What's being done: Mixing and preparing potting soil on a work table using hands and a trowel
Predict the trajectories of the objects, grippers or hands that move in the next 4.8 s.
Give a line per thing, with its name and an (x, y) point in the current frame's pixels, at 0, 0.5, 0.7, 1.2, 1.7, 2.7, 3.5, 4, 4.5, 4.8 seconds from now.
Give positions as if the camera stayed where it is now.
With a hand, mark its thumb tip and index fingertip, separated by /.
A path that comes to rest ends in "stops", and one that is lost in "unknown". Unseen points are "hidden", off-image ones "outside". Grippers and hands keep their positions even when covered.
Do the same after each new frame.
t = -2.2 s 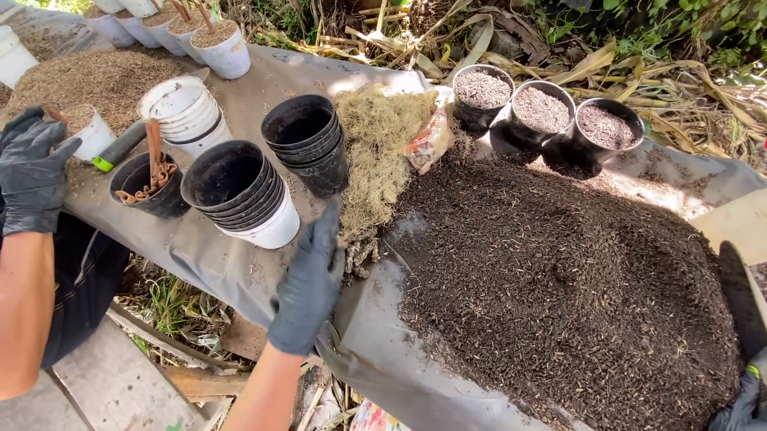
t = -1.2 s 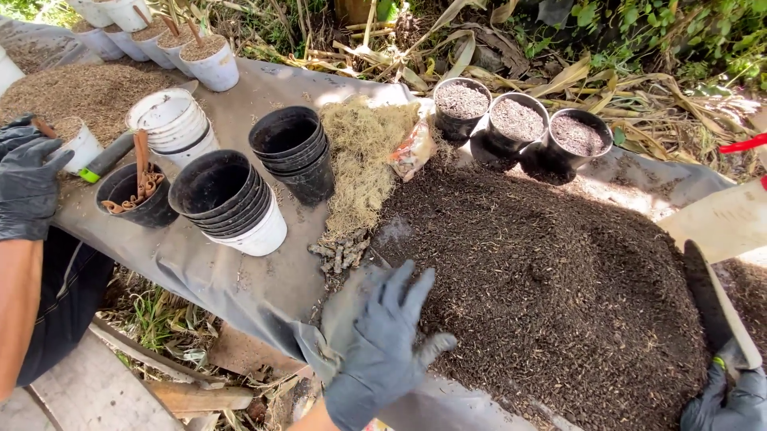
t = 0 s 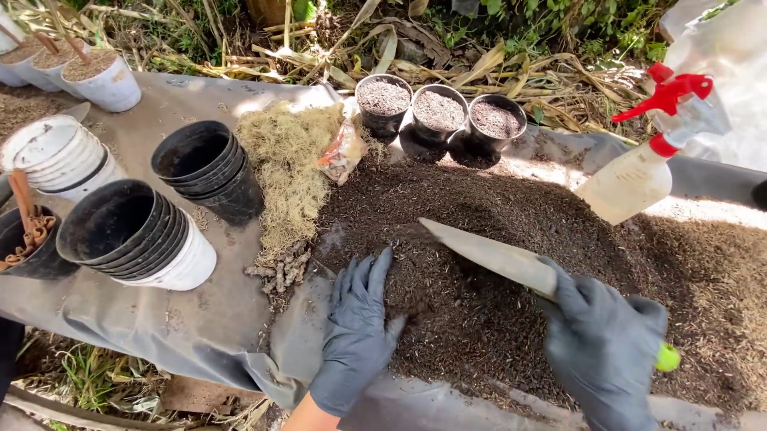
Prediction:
garden trowel with green-tipped grey handle: (533, 273) (480, 281) (510, 270) (520, 338) (617, 211) (525, 191) (567, 269) (561, 321) (720, 328) (675, 322)
left hand: (403, 317)/(382, 251) (401, 301)/(375, 243) (422, 313)/(399, 251) (399, 301)/(378, 247) (402, 307)/(380, 249) (423, 319)/(381, 247) (408, 303)/(376, 243) (406, 304)/(377, 246) (409, 306)/(385, 249) (408, 307)/(384, 250)
right hand: (556, 295)/(542, 258) (503, 299)/(499, 273) (525, 287)/(523, 280) (538, 349)/(534, 323) (621, 221)/(631, 236) (530, 203)/(528, 200) (620, 288)/(576, 252) (588, 348)/(588, 312) (712, 349)/(735, 358) (668, 334)/(672, 332)

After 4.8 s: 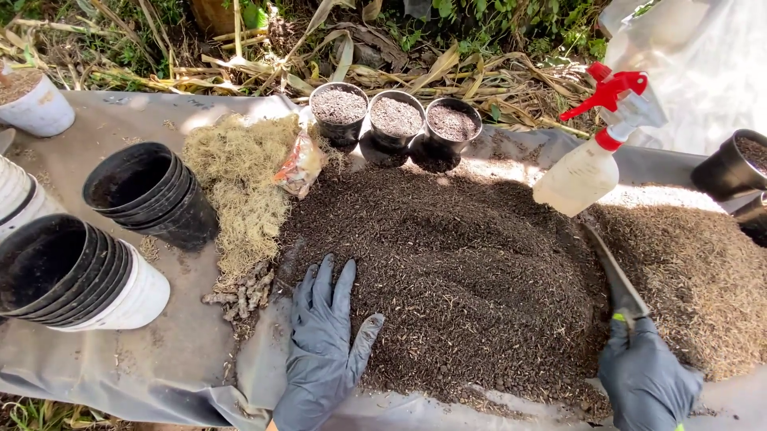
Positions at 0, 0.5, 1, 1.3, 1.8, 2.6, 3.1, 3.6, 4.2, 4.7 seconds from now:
garden trowel with green-tipped grey handle: (628, 302) (590, 229) (559, 237) (555, 253) (493, 287) (543, 245) (519, 223) stops
white spray bottle with red trigger: (591, 160) (591, 160) (591, 160) (591, 160) (591, 160) (591, 160) (591, 160) (663, 187) (649, 174) (642, 180)
left hand: (376, 317)/(347, 261) (374, 316)/(345, 261) (375, 315)/(345, 261) (376, 315)/(346, 260) (374, 319)/(343, 262) (355, 321)/(347, 263) stops
right hand: (623, 313)/(627, 311) (583, 245)/(610, 256) (555, 267)/(571, 247) (551, 283)/(573, 271) (529, 318)/(519, 285) (562, 277)/(546, 247) (580, 192)/(624, 159) (615, 208)/(680, 182) (601, 198)/(667, 175) (595, 199)/(649, 174)

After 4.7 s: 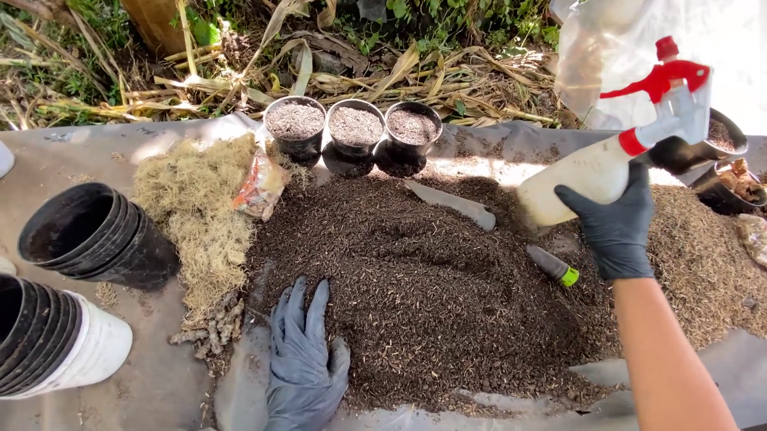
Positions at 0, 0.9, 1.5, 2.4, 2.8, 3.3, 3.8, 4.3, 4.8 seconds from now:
garden trowel with green-tipped grey handle: (484, 219) (484, 219) (487, 213) (531, 201) (503, 227) (525, 240) stops
white spray bottle with red trigger: (599, 168) (584, 184) stops
pile of dark potting soil: (413, 287) (413, 287) (413, 287) (428, 296) (420, 289) (422, 290) (430, 293) (428, 291) (421, 291)
left hand: (336, 342)/(321, 285) (345, 336)/(318, 284) (361, 340)/(318, 283) (375, 272)/(376, 246) (335, 235)/(333, 210) (364, 258)/(349, 220) (419, 329)/(410, 201) (380, 230)/(380, 193) (380, 223)/(381, 196)
right hand: (558, 190)/(606, 160) (568, 228)/(654, 189) (515, 252)/(520, 237) (545, 229)/(559, 224) (533, 264)/(521, 231) (550, 272)/(557, 276) (440, 296)/(447, 201) (423, 224)/(411, 191) (446, 306)/(443, 211)

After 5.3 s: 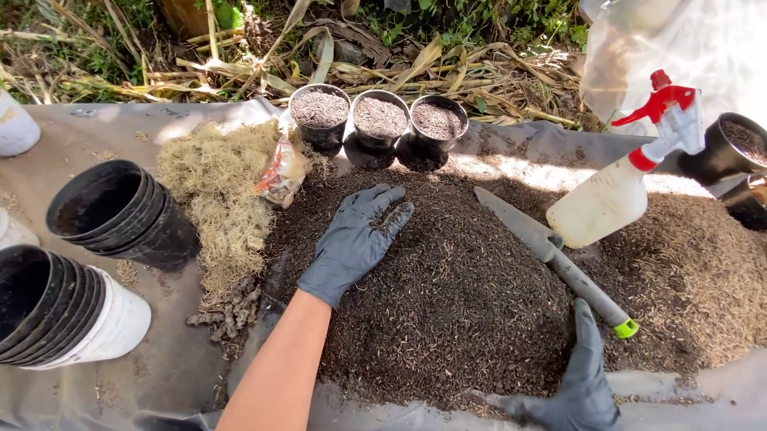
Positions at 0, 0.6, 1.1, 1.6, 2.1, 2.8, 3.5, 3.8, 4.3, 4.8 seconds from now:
left hand: (406, 213)/(407, 189) (439, 266)/(429, 187) (420, 306)/(410, 197) (405, 226)/(416, 196) (406, 216)/(417, 203) (327, 161)/(317, 137) (384, 202)/(395, 186) (418, 293)/(418, 188) (398, 227)/(403, 197) (412, 216)/(411, 175)
right hand: (499, 404)/(585, 305) (463, 265)/(458, 211) (413, 283)/(405, 224) (477, 233)/(455, 207) (457, 210)/(457, 192) (337, 314)/(333, 277) (394, 297)/(382, 272) (440, 285)/(424, 229) (446, 201)/(438, 184) (451, 213)/(443, 208)

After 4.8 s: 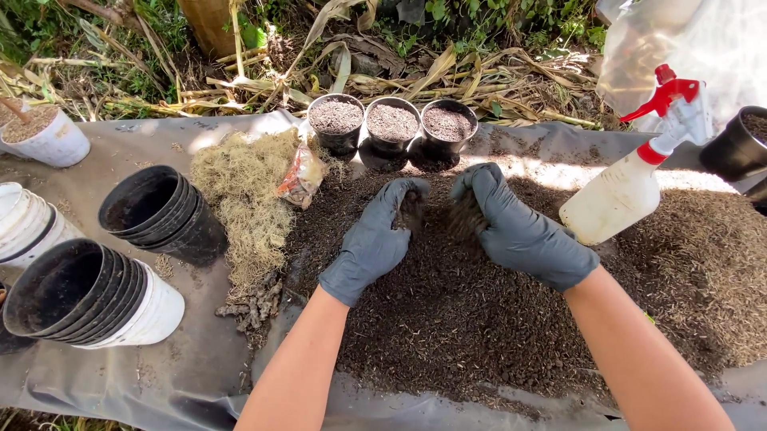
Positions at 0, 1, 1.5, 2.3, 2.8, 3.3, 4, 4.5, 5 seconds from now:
left hand: (421, 213)/(421, 175) (417, 215)/(429, 189) (459, 270)/(446, 182) (423, 215)/(434, 180) (446, 266)/(446, 198) (390, 200)/(395, 180) (410, 204)/(414, 192) (424, 280)/(435, 211) (430, 206)/(429, 164)
right hand: (458, 209)/(450, 205) (421, 345)/(390, 351) (468, 269)/(438, 215) (458, 229)/(447, 192) (458, 275)/(442, 216) (442, 174)/(449, 175) (456, 212)/(440, 177) (468, 274)/(441, 228) (451, 192)/(452, 184)

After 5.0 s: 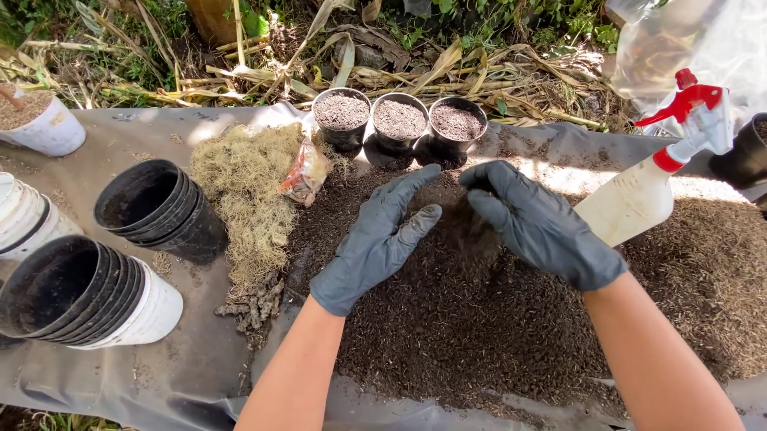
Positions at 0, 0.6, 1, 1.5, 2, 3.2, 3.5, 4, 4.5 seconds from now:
left hand: (440, 212)/(439, 167) (448, 289)/(459, 197) (463, 234)/(457, 199) (447, 187)/(452, 151) (442, 200)/(433, 152) (454, 212)/(450, 153) (437, 275)/(442, 190) (439, 232)/(416, 157) (435, 205)/(415, 181)
right hand: (461, 197)/(461, 188) (501, 303)/(493, 209) (473, 234)/(476, 169) (478, 199)/(470, 161) (470, 243)/(444, 205) (468, 202)/(466, 160) (465, 281)/(453, 209) (487, 212)/(493, 207) (511, 237)/(491, 194)

